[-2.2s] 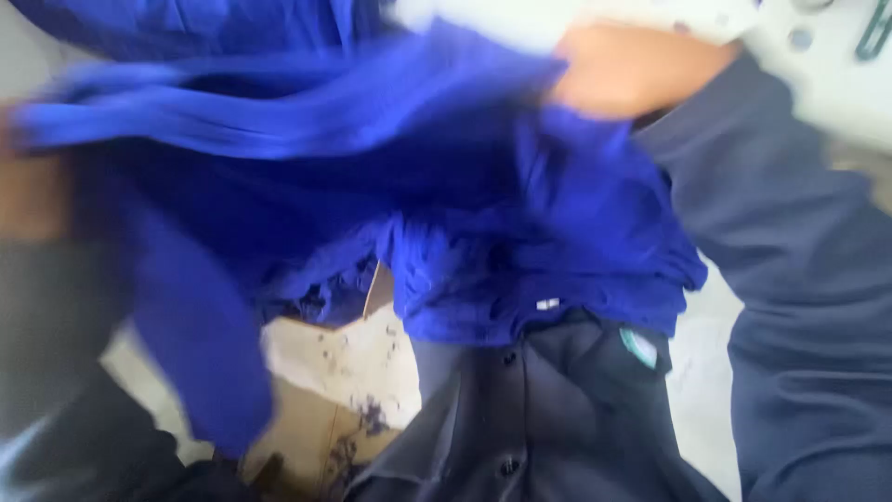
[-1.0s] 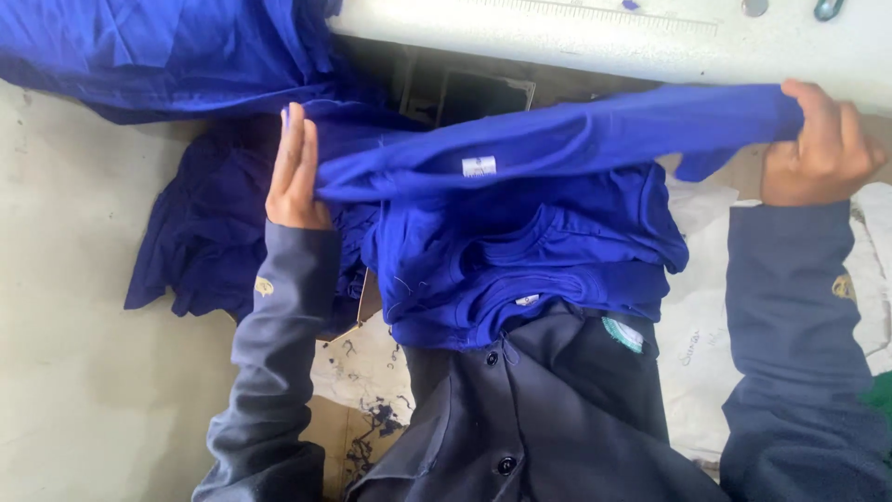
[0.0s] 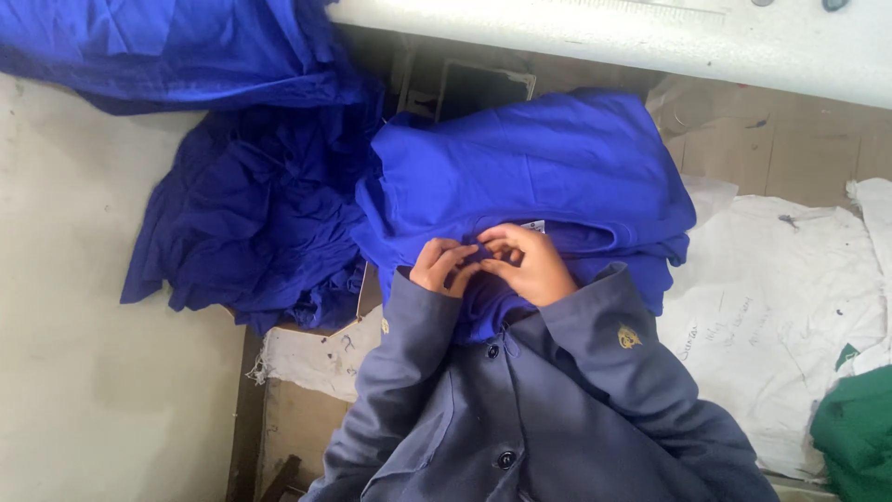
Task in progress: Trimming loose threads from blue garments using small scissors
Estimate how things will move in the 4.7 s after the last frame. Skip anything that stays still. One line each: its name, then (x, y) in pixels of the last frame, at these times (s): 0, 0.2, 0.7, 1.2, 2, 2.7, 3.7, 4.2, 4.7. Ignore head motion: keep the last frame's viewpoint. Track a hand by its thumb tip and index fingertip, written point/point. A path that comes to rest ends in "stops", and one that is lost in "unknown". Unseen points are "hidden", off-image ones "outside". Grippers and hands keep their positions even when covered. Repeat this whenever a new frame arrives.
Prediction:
blue T-shirt with white neck label: (527, 179) (524, 178) (529, 175) (520, 193) (505, 204) (505, 204) (505, 204) (505, 204) hidden
inside-out blue T-shirt: hidden hidden hidden hidden hidden hidden (297, 245) (300, 242) (550, 225)
left hand: (480, 263)/(476, 250) (484, 270)/(479, 257) (389, 251)/(355, 240) (415, 287)/(427, 286) (318, 281)/(342, 270) (342, 258)/(343, 264) (299, 288)/(293, 276) (335, 299)/(326, 286) (438, 357)/(436, 306)
right hand: (480, 264)/(479, 237) (485, 275)/(486, 242) (488, 272)/(490, 244) (494, 304)/(494, 280) (687, 249)/(673, 237) (562, 186)/(582, 145) (563, 182)/(582, 144) (505, 220)/(515, 162) (657, 140)/(660, 112)

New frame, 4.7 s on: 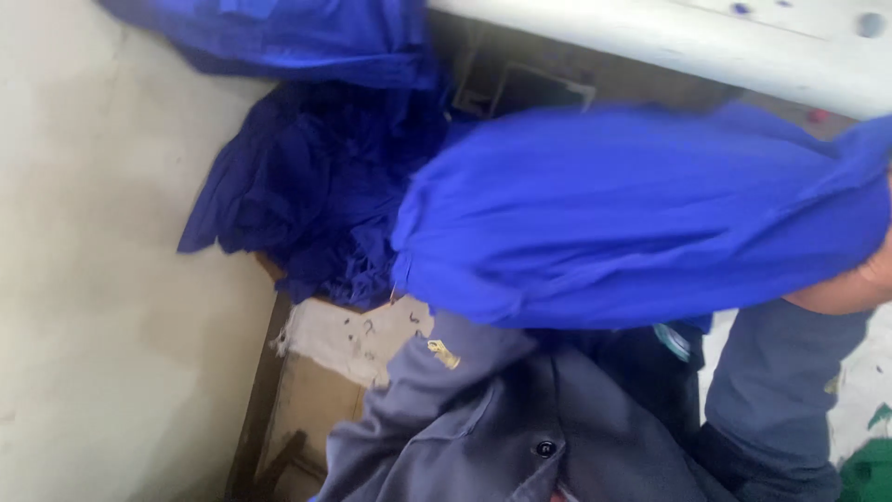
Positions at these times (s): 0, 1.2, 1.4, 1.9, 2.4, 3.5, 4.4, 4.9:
inside-out blue T-shirt: (627, 216) (585, 214) (585, 214) (596, 214) (594, 206) (604, 237) (634, 231) (622, 223)
green-handled thread snips: hidden outside outside (651, 268) (548, 335) (845, 358) (643, 280) (657, 305)
left hand: (483, 336)/(487, 287) (529, 387)/(544, 355) (543, 315)/(533, 286) (498, 280)/(499, 302) (523, 312)/(543, 334) (446, 241)/(463, 239) (585, 332)/(585, 319) (617, 299)/(621, 273)
right hand: (766, 136)/(779, 106) outside outside (645, 259)/(632, 284) (552, 324)/(561, 364) (749, 362)/(781, 347) (587, 282)/(621, 293) (600, 324)/(636, 327)

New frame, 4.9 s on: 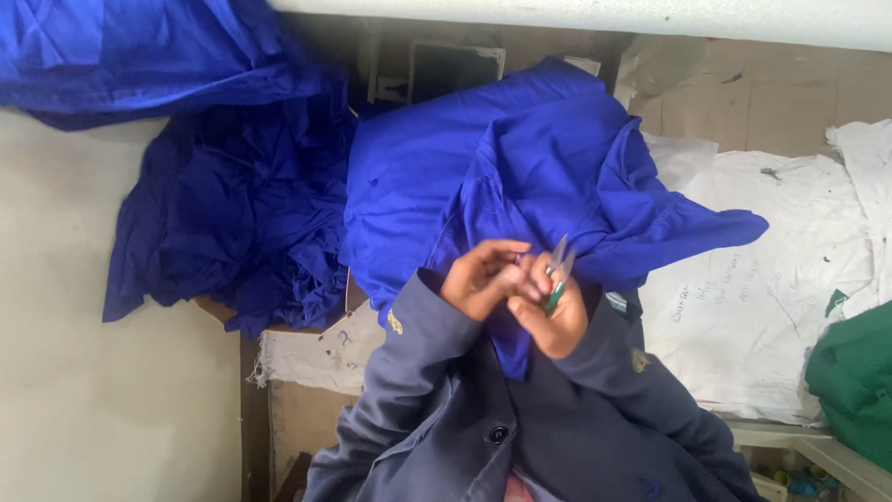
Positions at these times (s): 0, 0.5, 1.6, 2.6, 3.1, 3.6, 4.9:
inside-out blue T-shirt: (516, 195) (517, 199) (507, 194) (493, 209) (498, 200) (491, 192) (485, 161)
green-handled thread snips: (557, 275) (469, 396) (460, 321) (600, 291) hidden hidden (506, 230)
left hand: (526, 274)/(528, 246) (457, 269)/(458, 282) (420, 314)/(442, 332) (268, 264)/(283, 274) (480, 311)/(470, 293) (452, 245)/(456, 248) (438, 170)/(421, 152)
right hand: (511, 304)/(546, 299) (467, 389)/(468, 387) (462, 309)/(481, 347) (584, 292)/(595, 305) unknown

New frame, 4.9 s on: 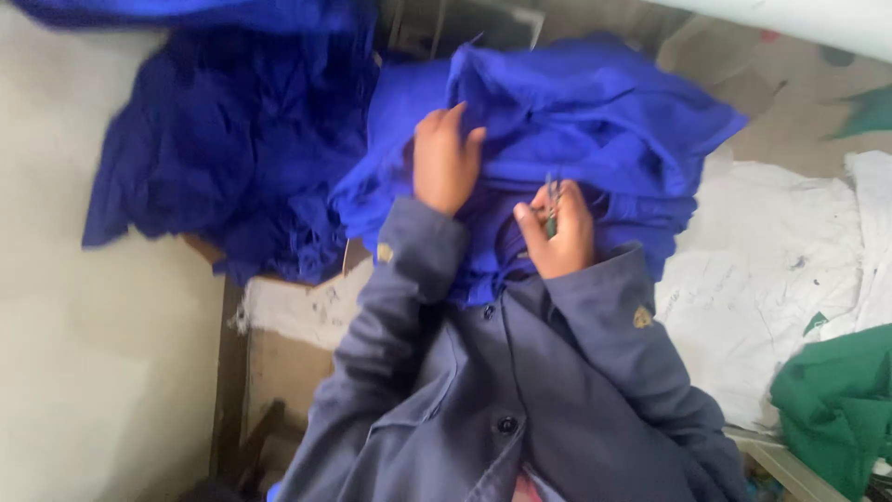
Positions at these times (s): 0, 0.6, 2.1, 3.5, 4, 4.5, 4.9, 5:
inside-out blue T-shirt: (544, 125) (516, 182) (528, 193) (510, 195) stops
green-handled thread snips: (552, 206) (579, 212) (549, 284) (566, 290) (557, 290) (551, 285) (543, 323) (553, 330)
left hand: (482, 129)/(466, 105) (532, 269)/(521, 241) (515, 269)/(506, 256) (499, 261)/(486, 248) stops
right hand: (520, 204)/(539, 206) (520, 212)/(565, 220) (532, 295)/(563, 298) (545, 294)/(581, 293) (538, 295)/(577, 301) (536, 294)/(575, 298) (501, 316)/(547, 293) (503, 302)/(544, 286)

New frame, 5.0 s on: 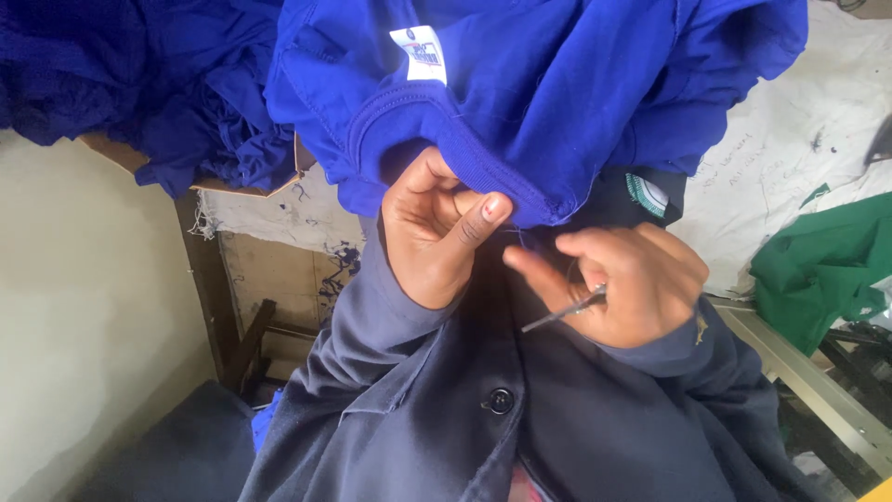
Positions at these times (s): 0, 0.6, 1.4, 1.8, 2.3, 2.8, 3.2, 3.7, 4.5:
inside-out blue T-shirt: (530, 91) (533, 82) (529, 72) (537, 84) (539, 83) (530, 80) (536, 85) stops
green-handled thread snips: (574, 307) (558, 406) (609, 201) (616, 225) (559, 306) (616, 237) (578, 251) (568, 249) (568, 239)
left hand: (499, 204)/(478, 183) (486, 191)/(464, 173) (525, 195)/(519, 198) (519, 217)/(504, 223) (488, 265)/(493, 218) (513, 255)/(506, 216) (520, 255)/(514, 220) stops
right hand: (500, 262)/(563, 238) (527, 338)/(496, 320) (559, 191)/(558, 175) (577, 202)/(560, 216) (544, 251)/(524, 229) (642, 251)/(632, 239) (560, 269)/(603, 261) (545, 267)/(603, 258) (546, 254)/(591, 253)

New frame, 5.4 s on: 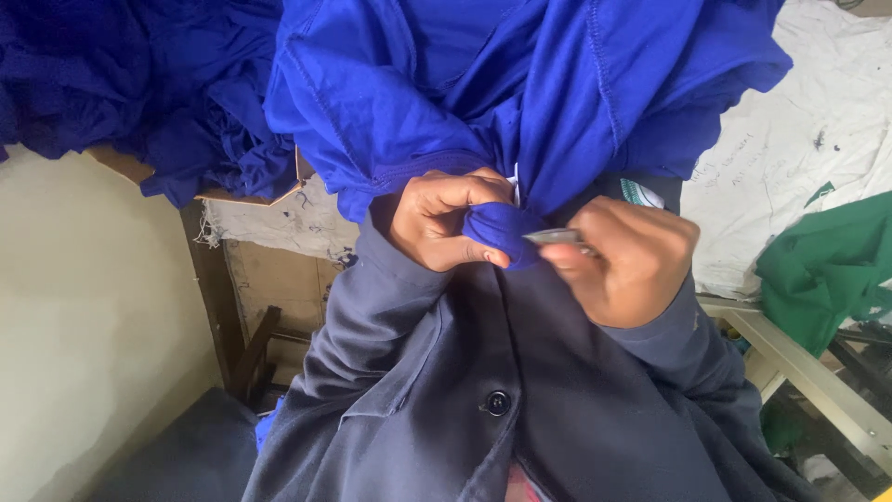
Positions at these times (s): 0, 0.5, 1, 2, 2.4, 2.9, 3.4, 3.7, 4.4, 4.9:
inside-out blue T-shirt: (519, 95) (512, 86) (528, 102) (538, 70) (529, 66) (532, 66) (537, 57) (542, 49) (557, 43) (559, 41)
green-handled thread snips: (563, 240) (690, 162) (807, 231) (580, 221) (605, 241) (544, 339) (576, 212) (574, 216) (579, 226) (587, 212)
left hand: (510, 264)/(500, 229) (510, 266)/(508, 221) (360, 163)/(347, 157) (477, 303)/(531, 179) (493, 241)/(462, 201) (510, 212)/(494, 208) (506, 232)/(491, 233) (516, 244)/(500, 242) (485, 231)/(490, 210) (489, 240)/(489, 206)
right hand: (549, 261)/(586, 250) (617, 143)/(610, 136) (687, 215)/(725, 206) (514, 225)/(558, 209) (535, 244)/(540, 265) (488, 338)/(501, 315) (553, 247)/(605, 232) (552, 252)/(606, 234) (557, 251)/(614, 254) (561, 237)/(615, 243)

